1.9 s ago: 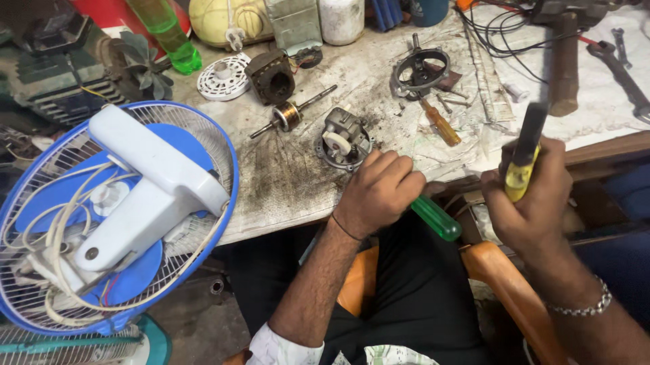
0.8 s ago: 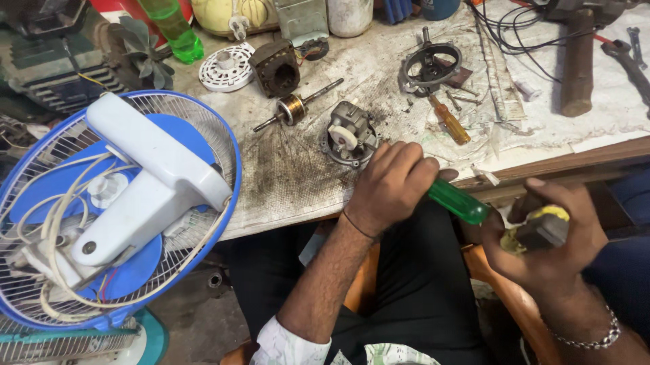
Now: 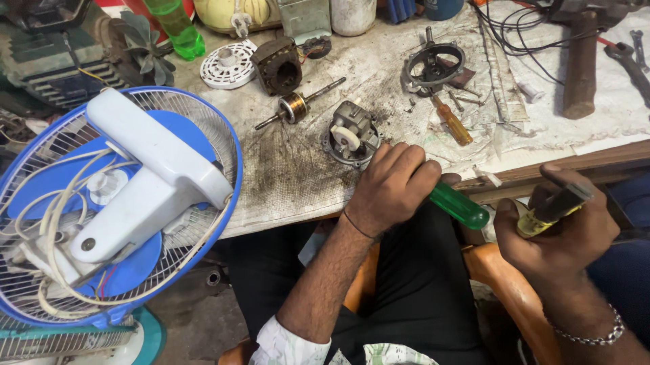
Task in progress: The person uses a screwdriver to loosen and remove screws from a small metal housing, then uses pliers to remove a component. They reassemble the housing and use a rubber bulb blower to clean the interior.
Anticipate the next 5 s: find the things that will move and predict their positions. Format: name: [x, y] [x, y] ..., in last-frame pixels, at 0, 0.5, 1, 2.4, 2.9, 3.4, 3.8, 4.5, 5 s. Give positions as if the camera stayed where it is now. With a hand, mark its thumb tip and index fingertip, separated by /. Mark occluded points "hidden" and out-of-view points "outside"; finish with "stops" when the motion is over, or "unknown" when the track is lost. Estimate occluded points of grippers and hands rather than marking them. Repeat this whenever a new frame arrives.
green-handled screwdriver: [435, 191] [422, 179] [422, 183] [403, 166] [351, 97] [401, 72] [361, 48] [401, 180] [403, 179]
yellow and red handled pliers: [548, 212] [499, 210] [538, 235] [540, 105] stops
small metal gearbox with white gear: [350, 125] [350, 125] [350, 125] [335, 105] [339, 107] [342, 108] stops
round metal motor end cover: [350, 147] [350, 147] [350, 147] [338, 126] [348, 125] stops
left hand: [437, 170]/[428, 170] [444, 164]/[420, 161] [444, 163]/[424, 165] [432, 133]/[412, 147] [364, 111]/[359, 81] [407, 94]/[406, 68] [379, 43]/[380, 49] [394, 173]/[415, 155] [398, 176]/[415, 158]
right hand: [506, 203]/[550, 175] [474, 213]/[510, 169] [523, 265]/[539, 222] [522, 142]/[561, 107] [524, 138]/[563, 110] [522, 138]/[564, 108] [520, 136]/[568, 102] [520, 138]/[571, 101] [520, 137]/[570, 98]

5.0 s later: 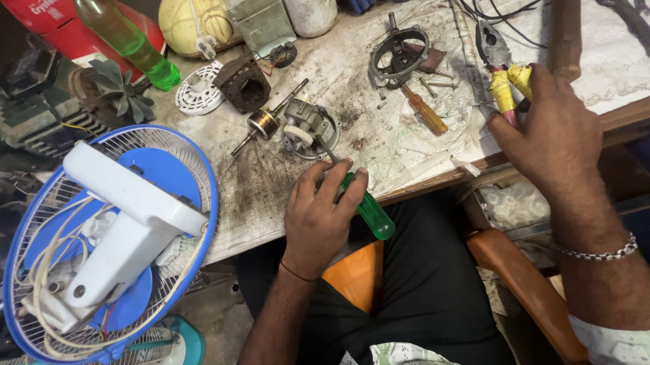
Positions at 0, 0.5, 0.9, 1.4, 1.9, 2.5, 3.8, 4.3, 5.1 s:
green-handled screwdriver: [357, 193] [359, 189] [360, 189] [356, 175] [366, 173] [371, 172] [372, 164] [372, 162] [347, 150]
yellow and red handled pliers: [506, 81] [505, 83] [505, 84] [505, 82] [507, 82] [502, 82] [495, 86] [496, 87] [530, 82]
left hand: [354, 189]/[365, 170] [354, 188]/[368, 162] [354, 190]/[367, 164] [347, 178]/[351, 150] [368, 186]/[353, 150] [372, 183]/[357, 147] [375, 172]/[353, 145] [376, 175]/[352, 143] [352, 168]/[331, 136]
right hand: [493, 121]/[541, 71] [492, 121]/[543, 73] [492, 121]/[541, 72] [493, 122]/[542, 72] [495, 123]/[543, 72] [492, 124]/[542, 71] [488, 123]/[531, 73] [489, 121]/[518, 100] [497, 126]/[524, 88]

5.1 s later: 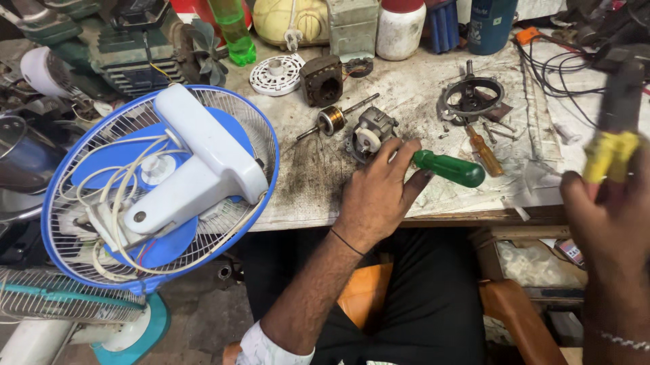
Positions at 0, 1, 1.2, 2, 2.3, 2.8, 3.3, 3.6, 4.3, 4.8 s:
green-handled screwdriver: [427, 160] [415, 171] [421, 173] [424, 172] [458, 107] [410, 64] [407, 65] [403, 66] [386, 91] [373, 90]
yellow and red handled pliers: [612, 147] [475, 240] outside [574, 153] stops
left hand: [428, 177]/[413, 145] [422, 182]/[411, 150] [421, 190]/[411, 152] [425, 188]/[417, 151] [415, 166]/[379, 117] [381, 156]/[381, 109] [383, 155]/[382, 109] [384, 157]/[380, 110] [375, 150]/[379, 102] [372, 151]/[366, 111]
right hand: [566, 178]/[599, 152] [471, 272]/[510, 220] [597, 239]/outside [460, 223]/[458, 153] [446, 118]/[483, 64] [406, 72]/outside [398, 74]/[408, 7] [392, 74]/[399, 7] [391, 23]/[377, 50] [360, 38]/[357, 66]

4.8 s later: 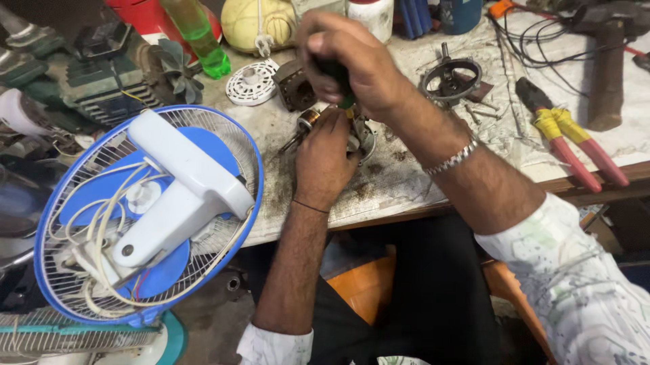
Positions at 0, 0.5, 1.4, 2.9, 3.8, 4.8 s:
green-handled screwdriver: [345, 96] [362, 99] [366, 97] [389, 90] [389, 90] [442, 63]
round metal motor end cover: [361, 142] [365, 146] [375, 159] stops
left hand: [357, 153]/[346, 113] [364, 160]/[360, 119] [371, 174]/[369, 129] [377, 168]/[373, 122] [377, 166]/[374, 122] [375, 172]/[376, 123]
right hand: [323, 46]/[325, 74] [346, 65]/[341, 33] [355, 110]/[347, 42] [363, 100]/[377, 28] [373, 95]/[365, 23] [427, 84]/[447, 0]

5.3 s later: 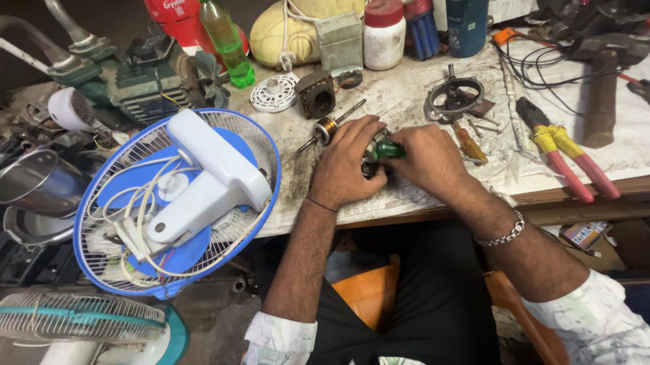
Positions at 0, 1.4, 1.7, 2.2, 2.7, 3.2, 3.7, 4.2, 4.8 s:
green-handled screwdriver: [386, 150] [484, 99] [497, 116] stops
small metal gearbox with white gear: [371, 150] [332, 121] [336, 127] [341, 128] [347, 130] [362, 141] [389, 155] [393, 156] [383, 154]
round metal motor end cover: [376, 164] [371, 154] [371, 154] [378, 153] [398, 144] [401, 146] [402, 116] stops
left hand: [379, 173]/[382, 125] [326, 130]/[315, 108] [317, 126]/[320, 119] [320, 125]/[323, 118] [328, 121]/[331, 113] [343, 127]/[349, 119] [374, 148]/[381, 131] [382, 157]/[375, 131] [399, 180]/[372, 129]
right hand: [389, 160]/[395, 152] [491, 111]/[484, 95] [503, 122]/[492, 114] [393, 168]/[411, 146] [404, 159]/[415, 137] [402, 162]/[416, 143] [392, 188]/[403, 124] [395, 179]/[393, 129] [400, 158]/[401, 150]

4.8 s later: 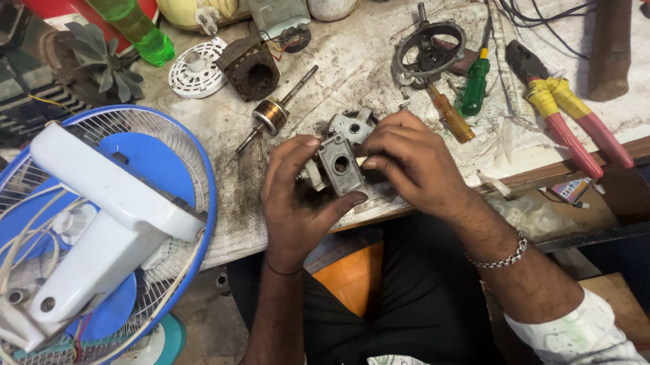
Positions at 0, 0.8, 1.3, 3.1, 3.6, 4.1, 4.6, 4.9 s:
small metal gearbox with white gear: [340, 165] [346, 175] [337, 165] [353, 171] [350, 167] [324, 153] [319, 155] [318, 155]
blue oil bottle: outside outside outside outside outside [430, 18] [419, 45] [418, 43]
left hand: [366, 200]/[317, 140] [366, 204]/[328, 158] [356, 197]/[312, 141] [369, 196]/[337, 152] [363, 190]/[345, 143] [345, 173]/[312, 129] [341, 171]/[295, 131] [340, 172]/[294, 132]
right hand: [365, 162]/[365, 152] [369, 163]/[375, 162] [369, 167]/[376, 161] unknown

